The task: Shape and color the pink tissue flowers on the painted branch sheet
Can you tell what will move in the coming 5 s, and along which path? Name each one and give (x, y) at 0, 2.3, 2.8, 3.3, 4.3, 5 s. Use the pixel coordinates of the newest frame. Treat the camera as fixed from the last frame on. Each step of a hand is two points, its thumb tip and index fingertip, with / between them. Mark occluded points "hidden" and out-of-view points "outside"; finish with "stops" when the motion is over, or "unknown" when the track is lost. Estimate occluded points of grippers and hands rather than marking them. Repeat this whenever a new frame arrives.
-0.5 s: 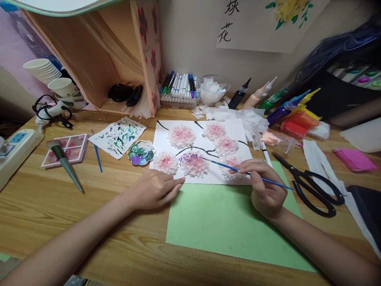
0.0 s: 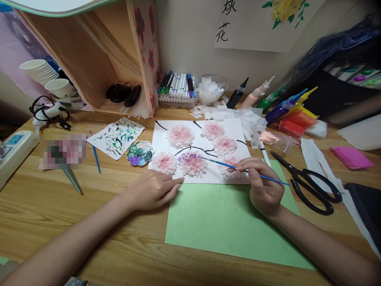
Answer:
blue paintbrush: (245, 171) hidden hidden (258, 186) (229, 185) (241, 185)
small flower-shaped paint palette: (141, 153) (141, 162) (132, 159) (168, 147) (176, 154) (176, 152)
left hand: (177, 187)/(183, 181) (145, 149)/(147, 148) (129, 145)/(127, 149) (159, 138)/(157, 139) (168, 149)/(166, 145) (166, 148)/(164, 143)

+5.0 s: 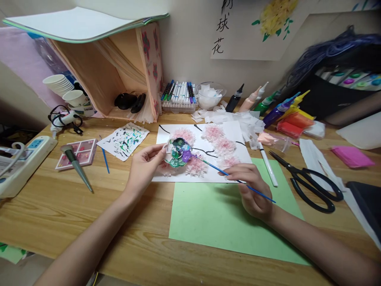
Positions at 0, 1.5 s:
blue paintbrush: (239, 181) (250, 166)
small flower-shaped paint palette: (178, 153) (170, 148)
left hand: (170, 148)/(167, 144) (161, 145)/(158, 141)
right hand: (239, 183)/(227, 179) (253, 162)/(239, 167)

